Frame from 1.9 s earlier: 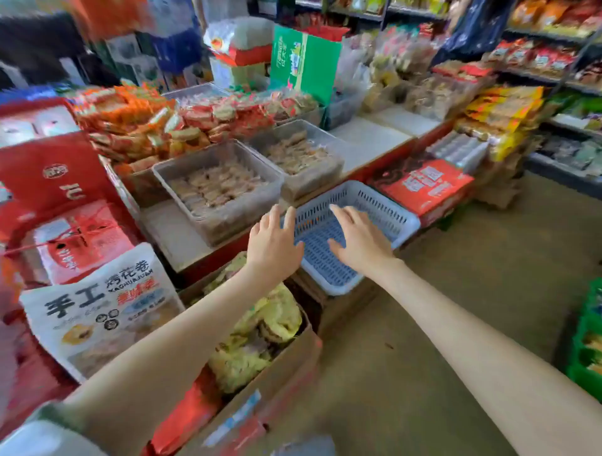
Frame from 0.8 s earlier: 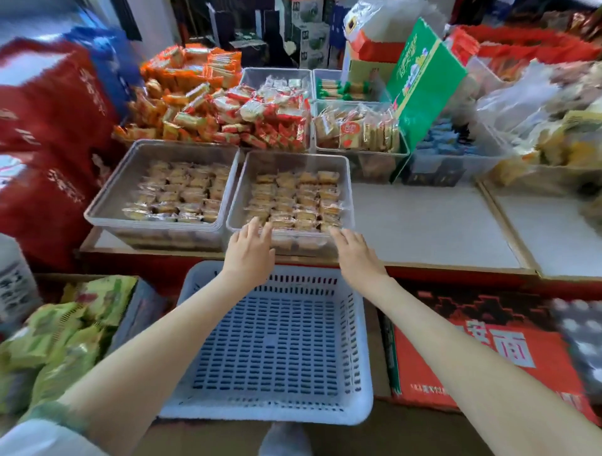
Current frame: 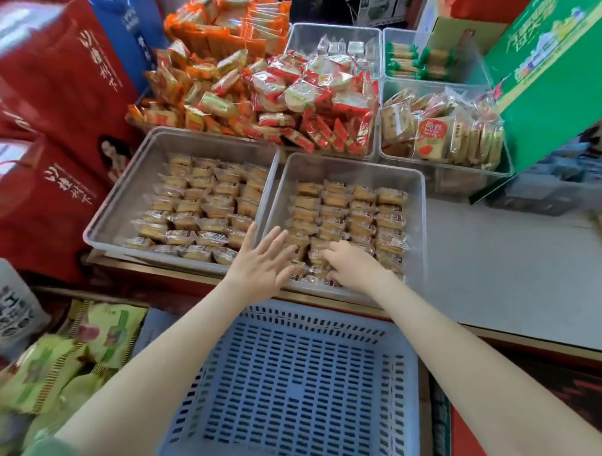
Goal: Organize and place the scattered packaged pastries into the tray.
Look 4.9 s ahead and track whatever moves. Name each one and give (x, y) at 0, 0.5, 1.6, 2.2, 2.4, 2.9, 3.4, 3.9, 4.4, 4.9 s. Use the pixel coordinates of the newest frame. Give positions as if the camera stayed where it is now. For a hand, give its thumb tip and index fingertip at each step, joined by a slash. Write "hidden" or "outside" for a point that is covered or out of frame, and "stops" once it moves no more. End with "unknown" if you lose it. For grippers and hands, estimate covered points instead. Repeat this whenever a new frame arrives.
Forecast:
clear-wrapped golden pastry: hidden hidden hidden hidden hidden hidden (290, 270) (279, 266) (288, 242) (296, 269)
right hand: (330, 268)/(325, 257) (334, 260)/(329, 261) (324, 268)/(329, 259) (323, 263)/(331, 257) (332, 272)/(337, 263) (332, 269)/(330, 254) (304, 272)/(297, 259) (273, 273)/(276, 269) (304, 224)/(301, 226) (310, 258)/(302, 252)

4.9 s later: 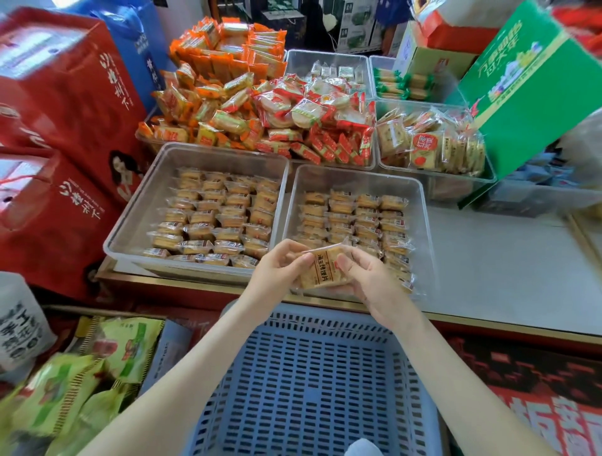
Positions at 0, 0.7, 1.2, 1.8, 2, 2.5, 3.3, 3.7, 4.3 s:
clear-wrapped golden pastry: (323, 267) (305, 268) (301, 261) (304, 245) (304, 243) (323, 241) (330, 240) (313, 249) (304, 274)
left hand: (311, 256)/(312, 257) (308, 256)/(308, 273) (302, 249)/(305, 250) (283, 236)/(283, 243) (279, 240)/(277, 246) (325, 241)/(326, 244) (304, 250)/(310, 211) (297, 241)/(315, 206) (308, 236)/(313, 208)
right hand: (336, 256)/(326, 252) (323, 263)/(305, 255) (302, 291)/(304, 239) (327, 253)/(324, 236) (332, 246)/(328, 230) (311, 249)/(314, 222) (353, 247)/(337, 237) (330, 261)/(318, 257) (311, 276)/(300, 278)

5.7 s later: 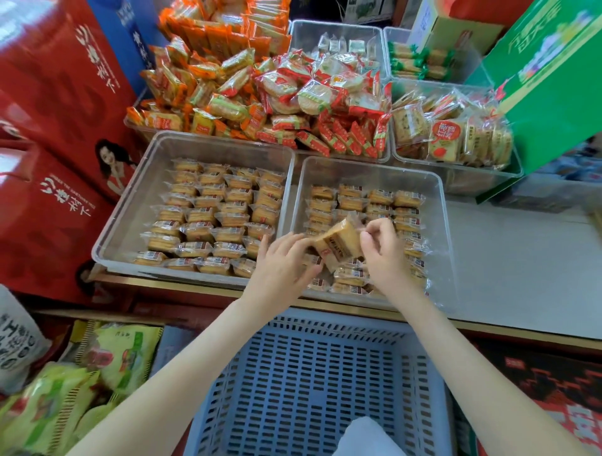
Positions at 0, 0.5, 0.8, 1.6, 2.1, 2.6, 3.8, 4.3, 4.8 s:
clear-wrapped golden pastry: (339, 244) (329, 247) (334, 245) (328, 252) (329, 248) (332, 250) (325, 250) (329, 236) (344, 235)
left hand: (318, 262)/(313, 240) (296, 245)/(304, 255) (288, 247)/(296, 262) (299, 250)/(308, 241) (295, 248)/(309, 231) (355, 273)/(324, 220) (303, 248)/(307, 230) (298, 228)/(299, 237) (340, 230)/(337, 234)
right hand: (363, 230)/(362, 235) (358, 244)/(354, 256) (366, 239)/(364, 250) (361, 251)/(355, 232) (360, 258)/(355, 223) (348, 262)/(340, 232) (351, 246)/(347, 236) (355, 236)/(353, 214) (335, 247)/(338, 210)

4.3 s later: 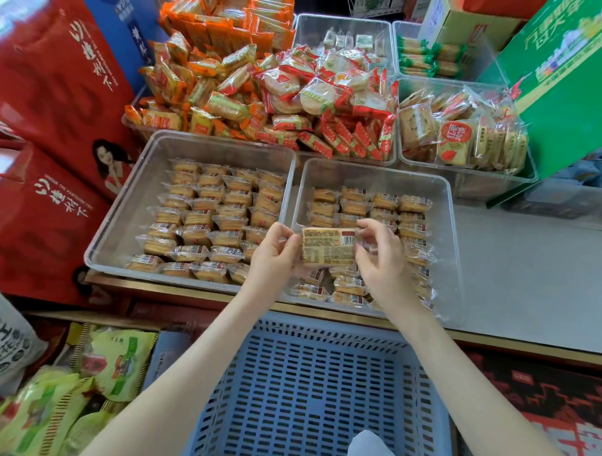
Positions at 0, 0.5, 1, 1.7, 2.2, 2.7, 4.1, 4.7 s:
clear-wrapped golden pastry: (328, 246) (344, 244) (364, 248) (340, 253) (312, 274) stops
clear-wrapped golden pastry: hidden hidden hidden hidden (311, 257) (310, 258) (332, 259) (318, 298)
left hand: (295, 236)/(296, 246) (340, 239)/(337, 243) (317, 291)/(311, 275) (297, 283)/(309, 282) (292, 271)/(291, 271) (296, 273)/(294, 273) (297, 258)/(299, 271) (275, 283)/(281, 297)
right hand: (356, 246)/(355, 222) (335, 256)/(339, 217) (364, 248)/(369, 228) (349, 261)/(348, 240) (320, 280)/(309, 256) (317, 271)/(306, 239) (364, 265)/(356, 245) (360, 290)/(350, 297)

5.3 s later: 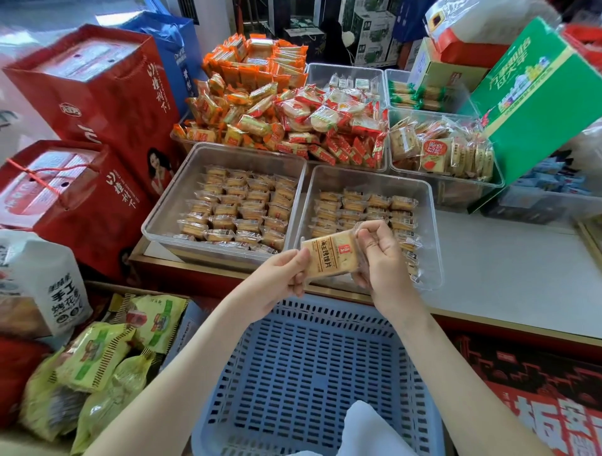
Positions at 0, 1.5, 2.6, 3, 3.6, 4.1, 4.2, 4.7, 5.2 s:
clear-wrapped golden pastry: (331, 255) (325, 229) (307, 238) (333, 200) (321, 243) (316, 242) (316, 242) (316, 242) hidden
clear-wrapped golden pastry: hidden hidden hidden hidden (323, 229) (319, 228) (319, 229) (328, 218) (343, 228)
left hand: (312, 252)/(324, 261) (337, 228)/(334, 233) (295, 233)/(301, 228) (324, 198)/(334, 203) (308, 242)/(308, 212) (307, 241)/(308, 212) (307, 242)/(308, 212) (309, 240)/(307, 214) (316, 224)/(323, 227)
right hand: (361, 230)/(353, 239) (331, 219)/(327, 227) (337, 234)/(331, 227) (317, 212)/(331, 198) (321, 246)/(317, 233) (318, 233)/(320, 216) (317, 233)/(320, 220) (339, 215)/(339, 207) (373, 222)/(361, 219)

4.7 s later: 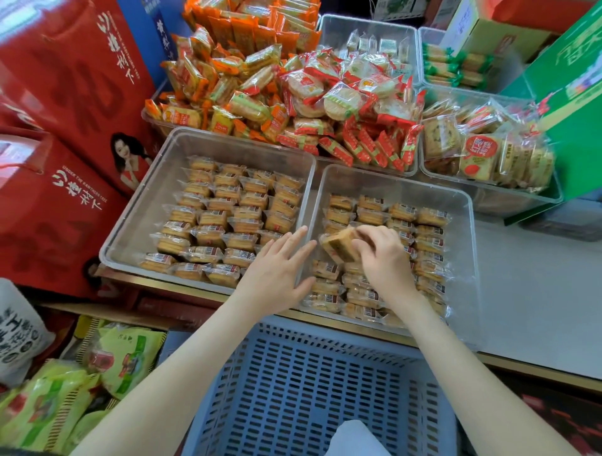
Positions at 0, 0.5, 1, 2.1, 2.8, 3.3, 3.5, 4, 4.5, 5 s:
clear-wrapped golden pastry: (341, 244) (366, 280) (377, 323) (437, 396) (476, 410) (473, 407) (457, 397) (430, 359) (398, 329) (390, 254)
left hand: (316, 275)/(314, 236) (328, 271)/(337, 274) (318, 304)/(331, 307) (362, 358)/(375, 364) (398, 410)/(402, 426) (467, 449)/(439, 329) (458, 413)/(425, 347) (432, 394)/(417, 334) (381, 335)/(378, 297) (375, 287)/(376, 237)
right hand: (356, 241)/(356, 228) (407, 273)/(389, 264) (429, 305)/(409, 304) (489, 382)/(476, 379) (556, 389)/(542, 380) (509, 388)/(485, 365) (504, 374)/(477, 347) (463, 333)/(443, 322) (432, 307)/(439, 308) (356, 263)/(383, 218)

